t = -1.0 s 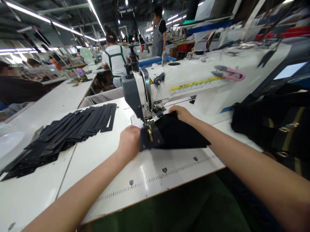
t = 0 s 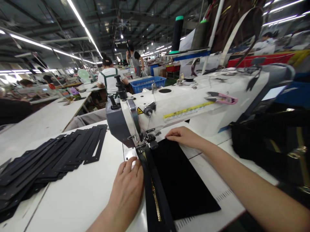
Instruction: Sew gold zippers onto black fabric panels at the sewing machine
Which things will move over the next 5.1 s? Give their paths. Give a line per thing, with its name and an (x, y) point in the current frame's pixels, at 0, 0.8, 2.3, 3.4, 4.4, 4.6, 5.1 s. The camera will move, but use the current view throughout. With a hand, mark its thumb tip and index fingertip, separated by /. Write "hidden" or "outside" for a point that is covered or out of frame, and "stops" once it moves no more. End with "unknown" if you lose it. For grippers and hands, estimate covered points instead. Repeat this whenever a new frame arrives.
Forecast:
black fabric panel with framed gold zipper: (173, 180) (175, 181) (169, 182) (167, 178) (169, 178) (173, 181) (172, 180)
left hand: (138, 174)/(146, 168) (139, 175)/(145, 175) (141, 170)/(145, 163) (137, 175)/(144, 161) (138, 177)/(146, 167) (142, 190)/(151, 178) (148, 197)/(153, 180)
right hand: (167, 138)/(165, 139) (166, 137)/(167, 139) (148, 164)/(145, 157) (148, 172)/(146, 166) (162, 178)/(152, 176) outside/(153, 212) outside/(155, 216)

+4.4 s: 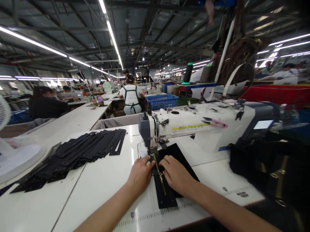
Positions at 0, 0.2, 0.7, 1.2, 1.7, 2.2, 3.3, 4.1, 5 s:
black fabric panel with framed gold zipper: (173, 174) (175, 175) (175, 173) (174, 174) (173, 170) (168, 163) (166, 155) (166, 155) (169, 152)
left hand: (150, 169)/(156, 163) (152, 178)/(159, 172) (157, 181)/(161, 173) (156, 180)/(161, 172) (155, 172)/(159, 169) (153, 164)/(156, 166) (151, 163)/(155, 160) (145, 172)/(155, 167) (152, 162)/(156, 163)
right hand: (168, 172)/(161, 170) (172, 209)/(160, 191) (169, 211)/(161, 194) (162, 177)/(158, 164) (159, 171)/(157, 159) (158, 162)/(154, 154) (156, 154)/(153, 153) (160, 175)/(154, 161) (159, 164)/(153, 161)

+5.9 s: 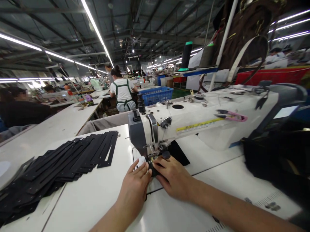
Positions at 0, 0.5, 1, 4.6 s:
black fabric panel with framed gold zipper: (169, 157) (168, 156) (167, 154) (184, 182)
left hand: (149, 177)/(155, 173) (150, 172)/(154, 171) (149, 168)/(152, 170) (158, 190)/(163, 186)
right hand: (158, 175)/(152, 170) (157, 170)/(150, 164) (156, 167)/(151, 165) unknown

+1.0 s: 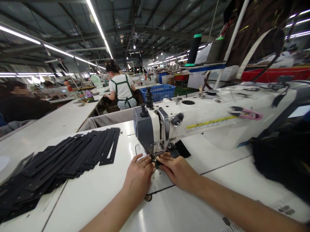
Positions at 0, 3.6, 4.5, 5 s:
black fabric panel with framed gold zipper: (172, 152) (193, 181) (187, 177) (188, 174)
left hand: (154, 166)/(157, 168) (165, 190)/(170, 186) (155, 171)/(159, 168) (154, 171)/(160, 167)

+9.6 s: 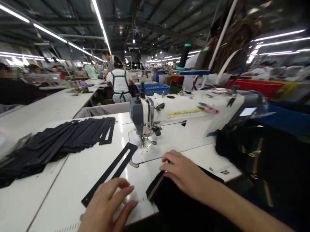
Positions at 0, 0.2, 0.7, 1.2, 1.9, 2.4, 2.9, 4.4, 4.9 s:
black fabric panel with gold zipper: (184, 200) (186, 202) (178, 203) (185, 159) (173, 178) (173, 171) (175, 170) (173, 173) (172, 179)
black slotted zipper frame strip: (110, 174) (110, 174) (110, 174) (110, 174) (110, 174) (110, 174) (110, 174) (117, 211) (153, 187)
left hand: (130, 205)/(132, 191) (162, 193)/(160, 185) (165, 177)/(164, 183) (160, 167)/(165, 167) (166, 199)/(150, 161) (165, 190)/(151, 155) (161, 187)/(153, 159) (101, 226)/(118, 200) (138, 165)/(145, 159)
right hand: (165, 175)/(161, 178) (172, 175)/(168, 174) (175, 173)/(176, 177) (197, 198)/(183, 190) (166, 151)/(171, 151) (178, 142)/(180, 143) (159, 166)/(154, 152) (156, 159)/(149, 150) (154, 165)/(146, 155)

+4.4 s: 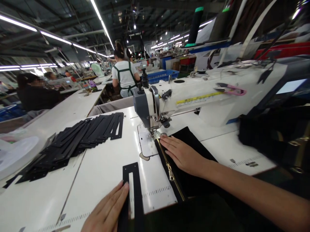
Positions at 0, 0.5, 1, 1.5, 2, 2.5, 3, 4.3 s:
black fabric panel with gold zipper: (186, 164) (185, 170) (184, 167) (183, 160) (185, 159) (186, 166) (185, 165) (178, 147)
black slotted zipper frame strip: (132, 200) (165, 179) (165, 169) (160, 160) (161, 160) (164, 171) (164, 172) (161, 151)
left hand: (119, 211)/(132, 190) (148, 157)/(155, 152) (153, 156)/(160, 150) (149, 158)/(156, 151) (148, 156)/(156, 150) (150, 157)/(159, 151) (152, 160)/(159, 151) (154, 147)/(158, 141)
right hand: (167, 151)/(159, 142) (166, 157)/(156, 147) (167, 156)/(157, 144) (166, 159)/(158, 143) (167, 157)/(160, 141) (166, 157)/(155, 146) (166, 158)/(155, 147) (166, 147)/(154, 138)

